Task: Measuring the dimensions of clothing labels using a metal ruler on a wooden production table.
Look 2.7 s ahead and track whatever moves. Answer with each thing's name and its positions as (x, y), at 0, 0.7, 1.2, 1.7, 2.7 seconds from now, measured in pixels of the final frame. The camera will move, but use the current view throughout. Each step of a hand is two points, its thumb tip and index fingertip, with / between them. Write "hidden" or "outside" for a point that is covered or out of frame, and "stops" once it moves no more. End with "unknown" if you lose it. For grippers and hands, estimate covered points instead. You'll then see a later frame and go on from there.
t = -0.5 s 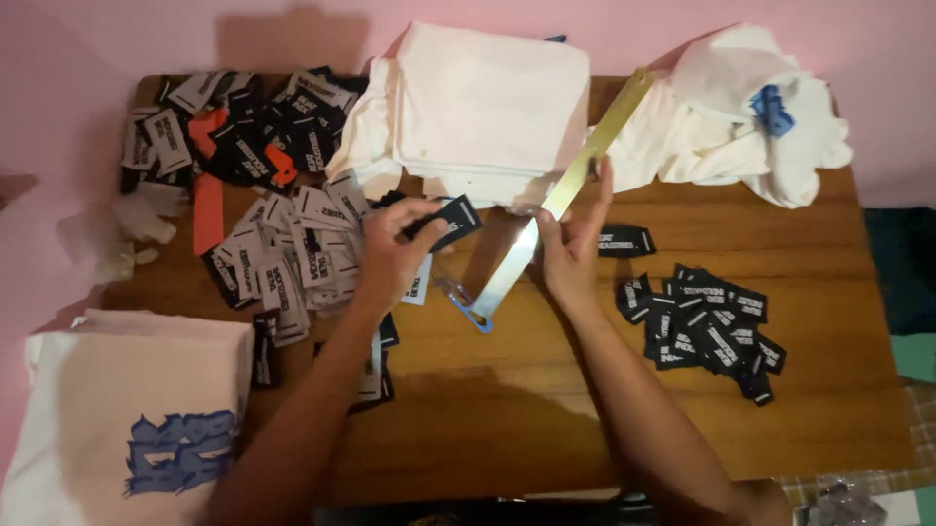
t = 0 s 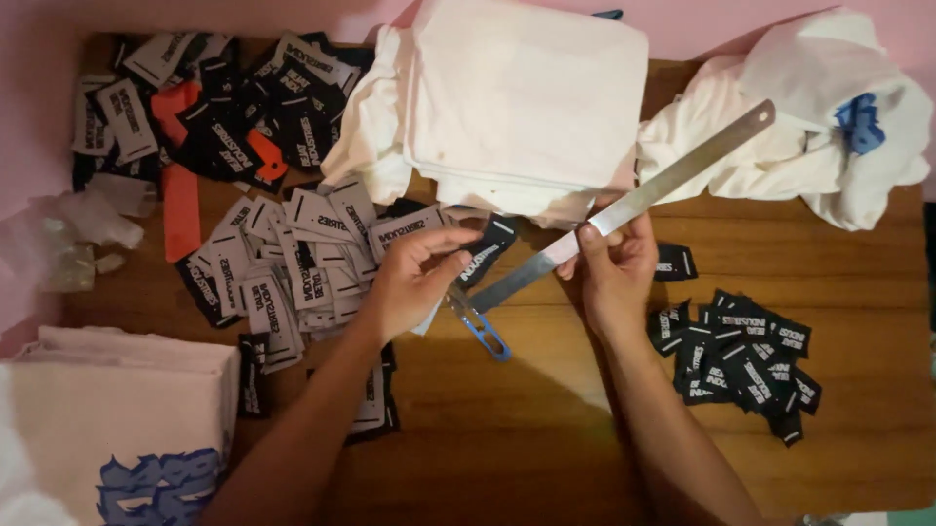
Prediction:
long metal ruler: (622, 209) (618, 209) (593, 228) stops
black clothing label: (483, 254) (488, 285) (489, 304) (496, 311) (501, 314)
left hand: (469, 255)/(479, 234) (453, 255)/(507, 257) (448, 250)/(515, 265) (449, 249)/(517, 271) (449, 266)/(522, 270)
right hand: (584, 224)/(609, 192) (578, 223)/(595, 216) (566, 229)/(586, 208) (563, 227)/(586, 209) (565, 229)/(586, 216)

